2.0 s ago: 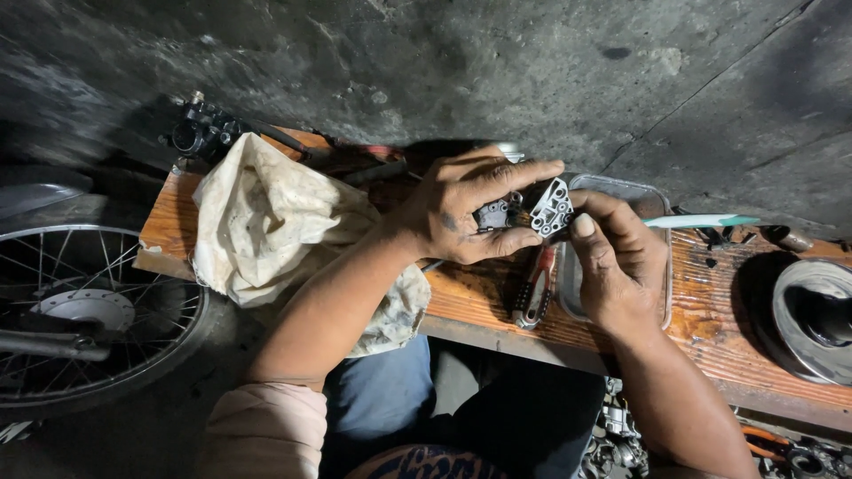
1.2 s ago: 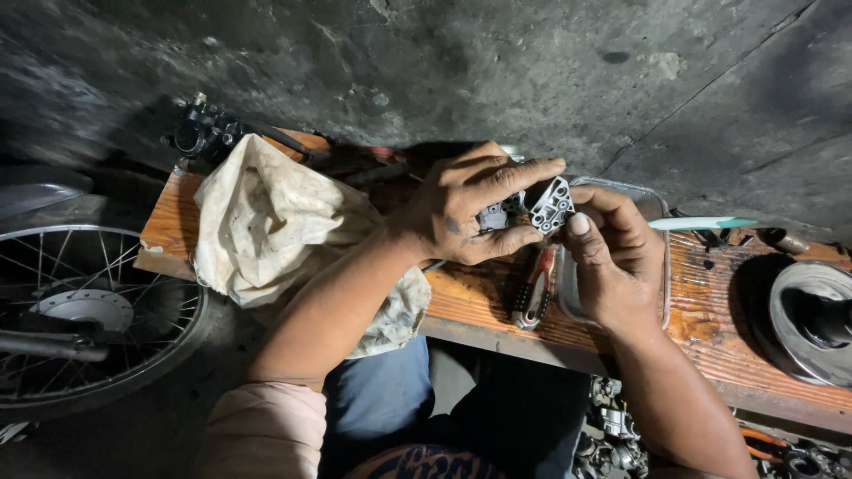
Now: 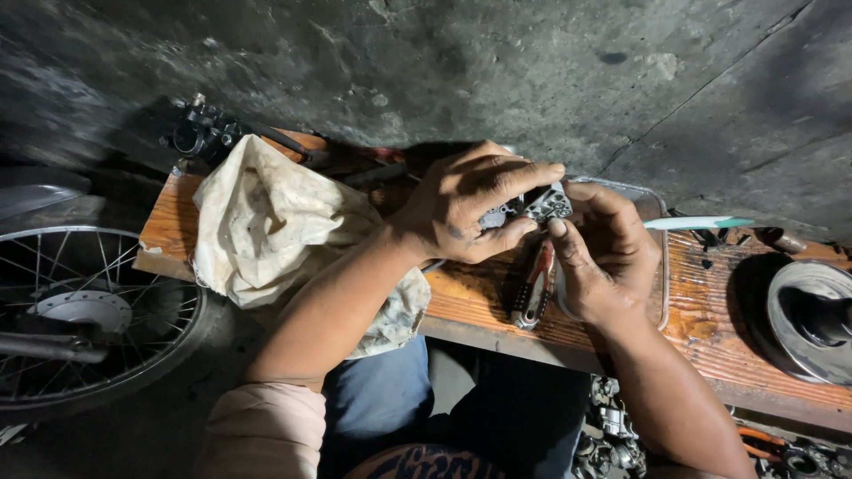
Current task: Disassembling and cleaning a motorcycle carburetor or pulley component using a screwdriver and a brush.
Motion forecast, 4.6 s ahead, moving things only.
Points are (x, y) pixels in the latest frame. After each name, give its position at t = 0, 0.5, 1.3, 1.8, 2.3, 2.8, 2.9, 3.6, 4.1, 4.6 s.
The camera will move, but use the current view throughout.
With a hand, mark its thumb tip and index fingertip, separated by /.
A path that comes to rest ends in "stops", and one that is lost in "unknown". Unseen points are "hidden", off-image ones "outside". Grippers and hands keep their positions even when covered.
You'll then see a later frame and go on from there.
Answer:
small silver carburetor valve housing: (546, 205) (549, 200) (541, 217) (539, 210) (540, 216) (539, 219) (539, 219) (531, 217) (531, 217) (514, 196)
left hand: (537, 223)/(561, 167) (544, 231)/(550, 164) (544, 230)/(565, 194) (541, 232)/(559, 180) (542, 228)/(564, 189) (539, 226)/(565, 192) (538, 227)/(567, 193) (531, 224)/(568, 191) (531, 233)/(567, 187) (514, 221)/(539, 161)
right hand: (556, 225)/(575, 192) (558, 220)/(567, 181) (552, 228)/(549, 191) (552, 231)/(544, 195) (550, 227)/(542, 194) (549, 229)/(539, 198) (548, 227)/(538, 198) (542, 232)/(534, 210) (542, 233)/(534, 217) (531, 242)/(532, 221)

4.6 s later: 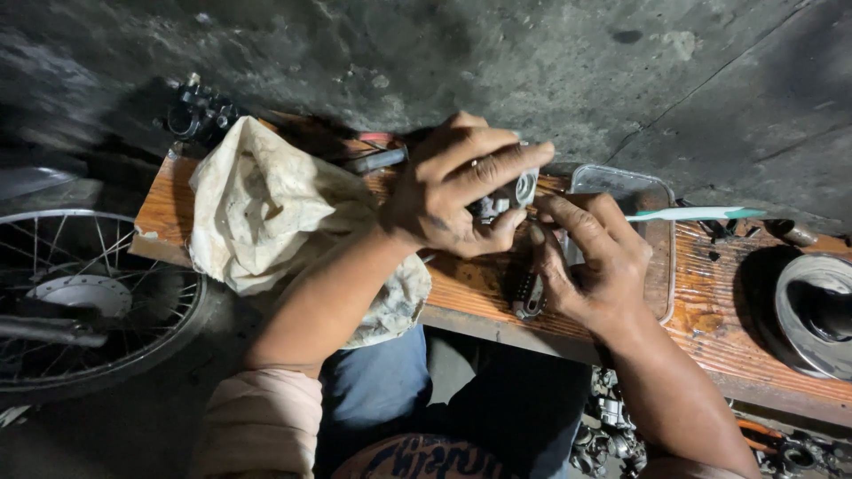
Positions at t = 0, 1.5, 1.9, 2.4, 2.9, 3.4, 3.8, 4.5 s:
small silver carburetor valve housing: (524, 185) (340, 204) (342, 202) (344, 211) (344, 216) (349, 224) (356, 221) (359, 219)
stained cream cloth rag: (293, 220) (283, 247) (282, 256) (277, 259) (272, 261) (275, 259) (275, 257) (285, 250)
left hand: (523, 211)/(552, 149) (360, 221)/(334, 189) (362, 224)/(336, 188) (360, 233)/(338, 197) (360, 230)/(339, 191) (364, 233)/(350, 195) (363, 228)/(354, 196) (356, 227)/(359, 201)
right hand: (539, 233)/(540, 211) (411, 162)/(413, 158) (383, 203)/(392, 197) (368, 214)/(376, 207) (388, 225)/(377, 197) (385, 234)/(370, 213) (377, 229)/(378, 207) (384, 218)/(389, 202)

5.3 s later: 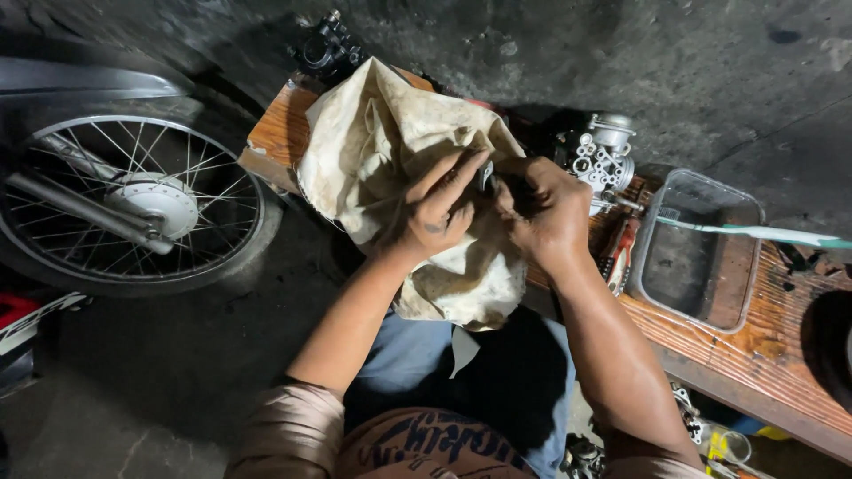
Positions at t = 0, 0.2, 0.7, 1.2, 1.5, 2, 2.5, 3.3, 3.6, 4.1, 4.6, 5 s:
small silver carburetor valve housing: (483, 177) (482, 175) (468, 168) (469, 170) (468, 173) (467, 168) (467, 173) (488, 187) (462, 162) (449, 169) (456, 172) (461, 164)
left hand: (468, 187)/(490, 151) (468, 189)/(491, 154) (468, 192)/(484, 149) (457, 188)/(481, 148) (466, 182)/(482, 146) (471, 189)/(472, 145) (474, 189)/(482, 151) (484, 187)/(497, 166) (475, 184)/(463, 144) (424, 171)/(447, 127) (450, 177)/(464, 141) (453, 176)/(465, 145)
right hand: (503, 182)/(500, 172) (497, 183)/(503, 171) (483, 205)/(472, 172) (489, 197)/(481, 174) (501, 214)/(495, 198) (506, 179)/(506, 173) (489, 198)/(482, 180) (495, 195)/(485, 194) (511, 184)/(509, 172) (497, 184)/(499, 173) (480, 212)/(472, 183) (479, 202)/(469, 182)

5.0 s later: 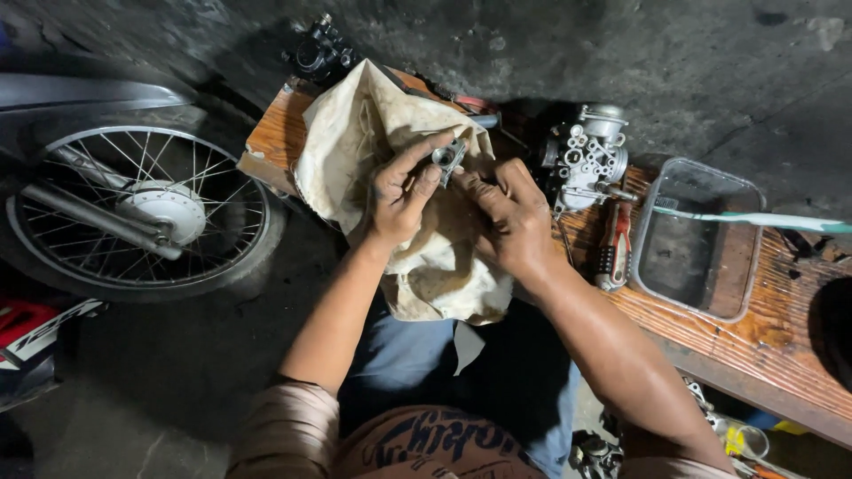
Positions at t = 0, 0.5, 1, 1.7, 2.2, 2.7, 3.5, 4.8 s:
small silver carburetor valve housing: (449, 158) (449, 159) (449, 154) (453, 163) (452, 165) (460, 174) (454, 157) (455, 164)
left hand: (441, 171)/(452, 139) (438, 168)/(448, 136) (442, 165)/(449, 136) (448, 171)/(455, 141) (443, 169)/(453, 141) (452, 176)/(464, 151) (442, 179)/(442, 129) (445, 182)/(448, 136)
right hand: (467, 196)/(456, 177) (468, 181)/(461, 178) (465, 191)/(459, 178) (469, 182)/(473, 169) (485, 168)/(484, 164) (489, 165)/(492, 160) (466, 192)/(470, 174) (478, 191)/(481, 171)

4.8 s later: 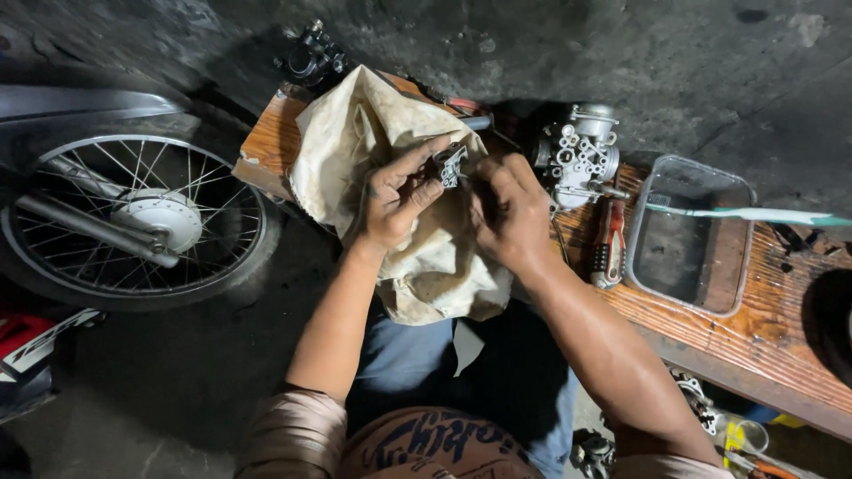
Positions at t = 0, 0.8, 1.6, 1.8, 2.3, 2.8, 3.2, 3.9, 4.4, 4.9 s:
small silver carburetor valve housing: (450, 165) (447, 170) (438, 159) (438, 160) (453, 162) (455, 170) (429, 144) (518, 107) (659, 130) (639, 154)
left hand: (440, 183)/(443, 137) (440, 184)/(447, 137) (428, 178)/(434, 129) (428, 177)/(432, 127) (444, 186)/(448, 137) (448, 188)/(452, 144) (428, 165)/(416, 118) (543, 143)/(512, 86) (638, 162)/(675, 93) (625, 182)/(653, 111)
right hand: (473, 191)/(476, 171) (473, 179)/(470, 158) (460, 210)/(459, 193) (477, 187)/(475, 171) (468, 197)/(461, 172) (484, 173)/(477, 155) (472, 187)/(475, 151) (504, 219)/(506, 206) (654, 158)/(688, 117) (657, 169)/(661, 160)

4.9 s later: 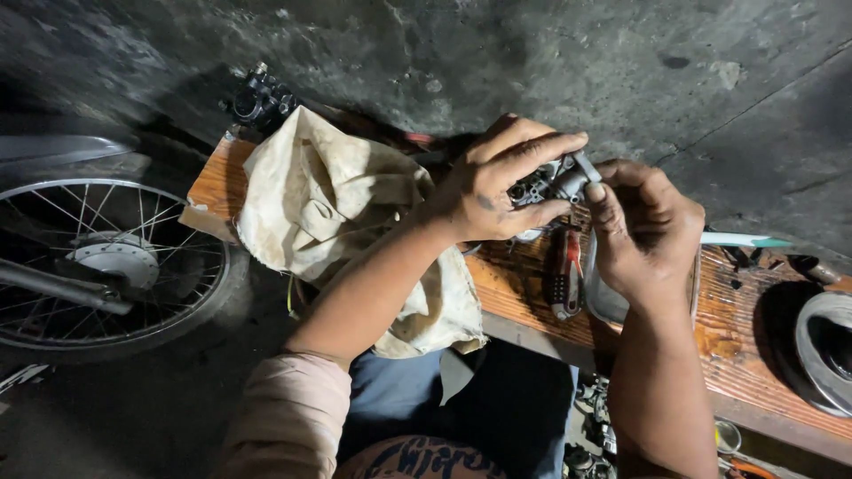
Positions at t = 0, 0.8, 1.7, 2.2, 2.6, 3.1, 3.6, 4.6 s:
small silver carburetor valve housing: (575, 177) (549, 190) stops
left hand: (566, 203)/(580, 139) (538, 208)/(557, 162) (521, 197)/(553, 163) (520, 197)/(553, 162) (528, 204)/(551, 169) (536, 206)/(554, 172) (536, 206)/(557, 172) (536, 204)/(560, 167)
right hand: (594, 190)/(597, 180) (584, 212)/(574, 184) (576, 203)/(570, 181) (575, 202)/(571, 180) (569, 203)/(563, 177) (592, 190)/(590, 169) (590, 213)/(584, 186) (564, 216)/(575, 191)

